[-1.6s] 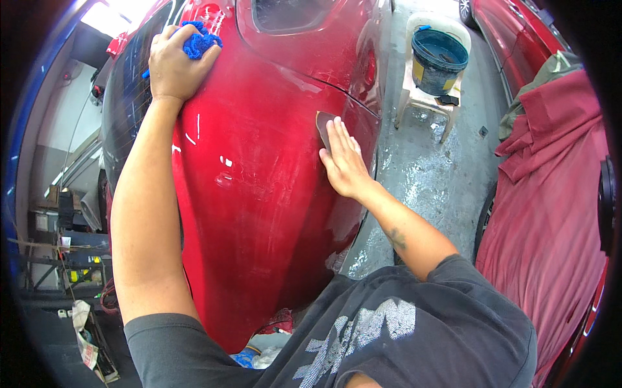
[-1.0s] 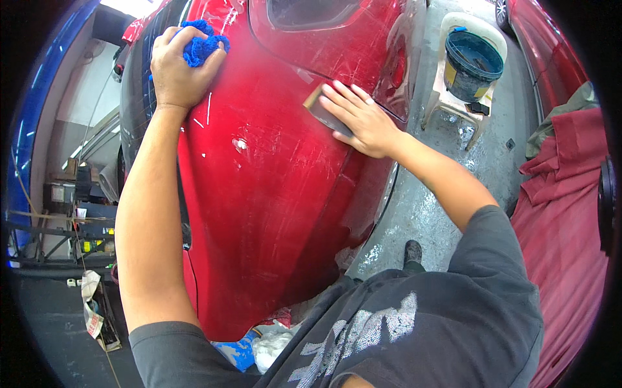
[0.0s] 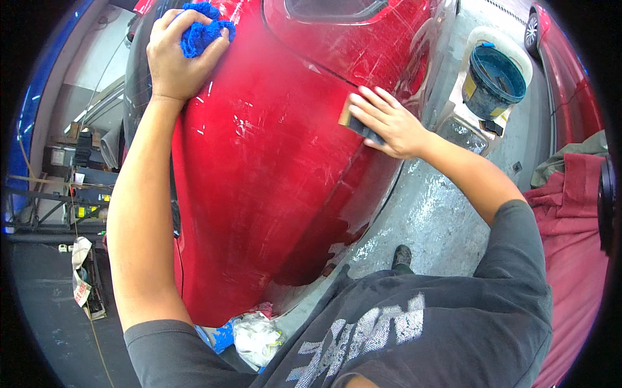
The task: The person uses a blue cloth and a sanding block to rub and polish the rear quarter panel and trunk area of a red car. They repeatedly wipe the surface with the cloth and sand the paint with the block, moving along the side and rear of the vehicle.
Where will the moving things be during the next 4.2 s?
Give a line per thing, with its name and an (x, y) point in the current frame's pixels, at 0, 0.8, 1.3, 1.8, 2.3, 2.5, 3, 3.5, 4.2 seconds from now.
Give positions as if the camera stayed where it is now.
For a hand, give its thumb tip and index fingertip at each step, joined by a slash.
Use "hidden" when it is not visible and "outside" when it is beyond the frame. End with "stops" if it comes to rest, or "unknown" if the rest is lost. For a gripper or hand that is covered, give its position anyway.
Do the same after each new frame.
blue microfiber cloth: (204, 31) (203, 33) (205, 33) (205, 32) (206, 32) (206, 31) (215, 24) (207, 37) (216, 21)
sanding block with dark sandpaper: (362, 119) (355, 113) (311, 54) (301, 213) (310, 200) (356, 114) (354, 124) (308, 161) (293, 106)
right hand: (363, 140)/(345, 105) (351, 129)/(336, 94) (317, 75)/(300, 42) (291, 219)/(302, 184) (299, 215)/(314, 183) (336, 133)/(356, 107) (332, 142)/(356, 116) (298, 181)/(312, 146) (280, 143)/(292, 102)

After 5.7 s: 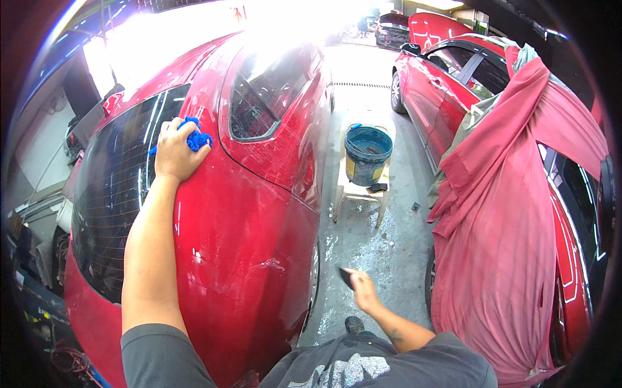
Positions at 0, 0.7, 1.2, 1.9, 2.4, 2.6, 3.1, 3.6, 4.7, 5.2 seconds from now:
blue microfiber cloth: (195, 138) (194, 133) (193, 138) (175, 174) (171, 175) (176, 168) (172, 173) (167, 180) (171, 178) (174, 172)
sanding block with dark sandpaper: (348, 277) (423, 332) (414, 336) (276, 214) (243, 258) (235, 186) (237, 200) (254, 217) (229, 222) (231, 247)
left hand: (203, 143)/(195, 134) (202, 139)/(203, 116) (205, 138)/(196, 133) (186, 174)/(174, 171) (184, 171)/(173, 172) (190, 165)/(178, 164) (186, 169)/(175, 169) (182, 175)/(172, 173) (183, 172)/(175, 170) (186, 170)/(178, 166)
right hand: (353, 277)/(347, 273) (421, 336)/(423, 332) (410, 339)/(410, 331) (274, 218)/(269, 204) (242, 284)/(237, 254) (229, 206)/(231, 179) (237, 223)/(234, 195) (262, 237)/(250, 213) (233, 249)/(223, 217) (234, 274)/(226, 243)

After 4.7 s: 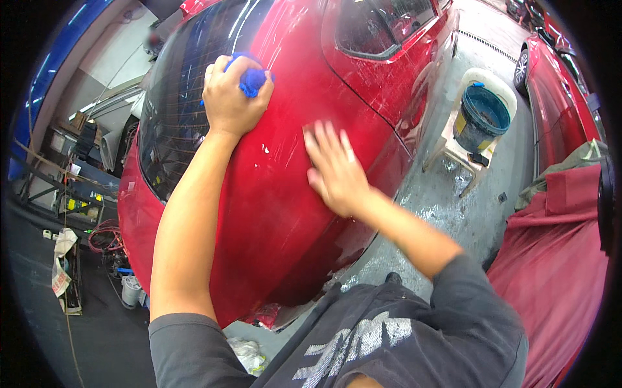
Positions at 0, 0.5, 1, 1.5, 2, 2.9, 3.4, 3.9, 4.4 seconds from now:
blue microfiber cloth: (250, 78) (255, 71) (255, 67) (244, 64) (248, 65) (246, 66) (254, 61) (252, 63) (237, 64)
sanding block with dark sandpaper: (314, 142) (306, 171) (291, 170) (279, 151) (283, 112) (274, 142) (297, 89) (293, 62) (286, 64)
left hand: (267, 73)/(256, 69) (271, 71)/(262, 65) (263, 55)/(253, 48) (257, 57)/(253, 39) (259, 52)/(248, 34) (255, 53)/(239, 37) (261, 47)/(248, 32) (254, 46)/(244, 33) (234, 44)/(227, 35)
right hand: (308, 173)/(308, 135) (300, 201)/(302, 164) (287, 200)/(287, 163) (273, 179)/(276, 141) (270, 136)/(282, 99) (263, 169)/(270, 131) (282, 109)/(294, 74) (278, 78)/(292, 48) (270, 76)/(284, 48)

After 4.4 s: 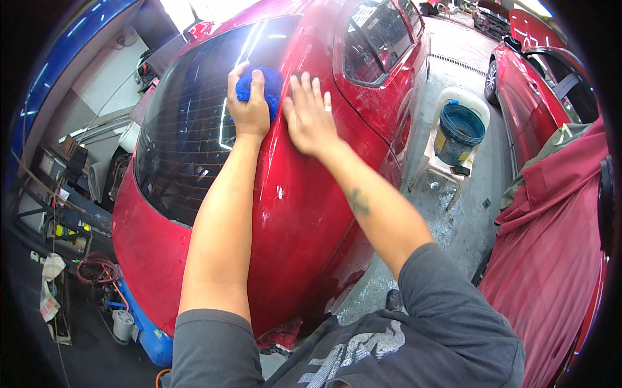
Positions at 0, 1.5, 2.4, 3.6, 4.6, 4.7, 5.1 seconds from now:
blue microfiber cloth: (259, 89) (255, 96) (286, 126) (380, 271) (463, 131) (463, 123) (447, 144)
sanding block with dark sandpaper: (298, 92) (293, 153) (440, 254) (503, 245) (435, 131) (421, 141) (443, 229)
left hand: (259, 71)/(250, 63) (248, 81)/(244, 71) (308, 140)/(311, 123) (390, 276)/(383, 270) (432, 129)/(434, 135) (419, 139)/(418, 144) (441, 225)/(438, 229)
right hand: (286, 102)/(295, 78) (285, 176)/(288, 140) (447, 248)/(441, 249) (508, 239)/(504, 241) (471, 119)/(453, 128) (468, 114)/(451, 117) (450, 148)/(444, 140)

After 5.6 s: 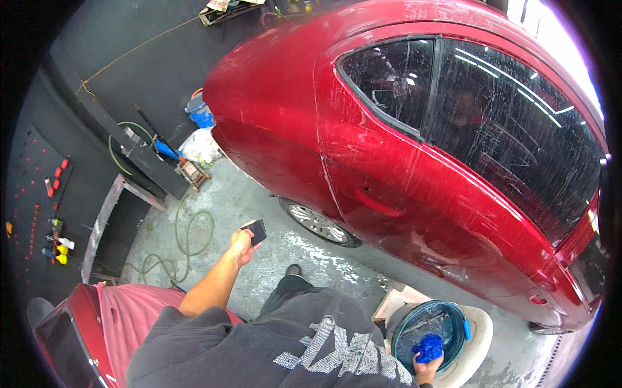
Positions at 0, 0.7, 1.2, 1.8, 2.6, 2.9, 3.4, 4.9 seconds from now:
blue microfiber cloth: (429, 348) (431, 200) (336, 27) (337, 22) (337, 22) (342, 20) (377, 14) (378, 13)
sanding block with dark sandpaper: (254, 233) (253, 127) (317, 103) (311, 108) (314, 81) (326, 41) hidden (318, 71)
left hand: (251, 235)/(254, 220) (251, 131)/(250, 116) (325, 123)/(323, 101) (319, 128)/(317, 105) (318, 104)/(321, 79) (330, 63)/(336, 40) unknown
right hand: (442, 347)/(435, 342) (439, 186)/(448, 174) (348, 29)/(320, 15) (346, 33)/(328, 14) (341, 31)/(325, 11) (352, 30)/(329, 13) (383, 25)/outside (383, 24)/outside

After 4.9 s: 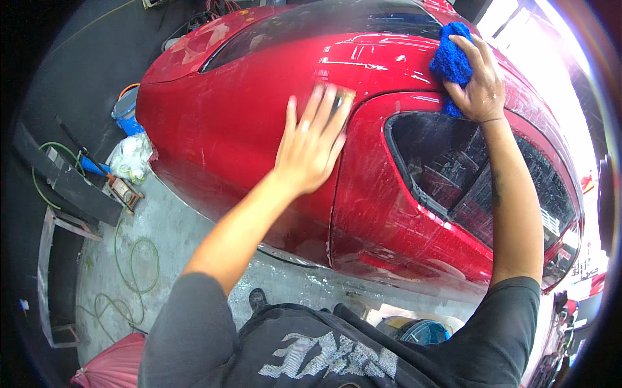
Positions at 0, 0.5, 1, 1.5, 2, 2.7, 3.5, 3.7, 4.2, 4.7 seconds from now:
sanding block with dark sandpaper: (332, 106) (342, 94) (351, 82) (333, 103) (309, 142) (314, 104) (289, 88) (303, 105) (324, 104) (330, 104)
left hand: (340, 137)/(347, 100) (347, 127)/(352, 88) (349, 115)/(364, 80) (329, 140)/(348, 103) (323, 167)/(321, 132) (340, 135)/(326, 94) (312, 108)/(293, 73) (320, 131)/(309, 91) (337, 135)/(334, 93) (347, 137)/(343, 96)
right hand: (449, 73)/(452, 33) (448, 65)/(450, 27) (447, 68)/(449, 30) (448, 74)/(452, 33) (452, 72)/(455, 34) (450, 72)/(453, 34) (449, 69)/(451, 31) (450, 70)/(453, 33) (448, 63)/(450, 27) (444, 61)/(450, 27)

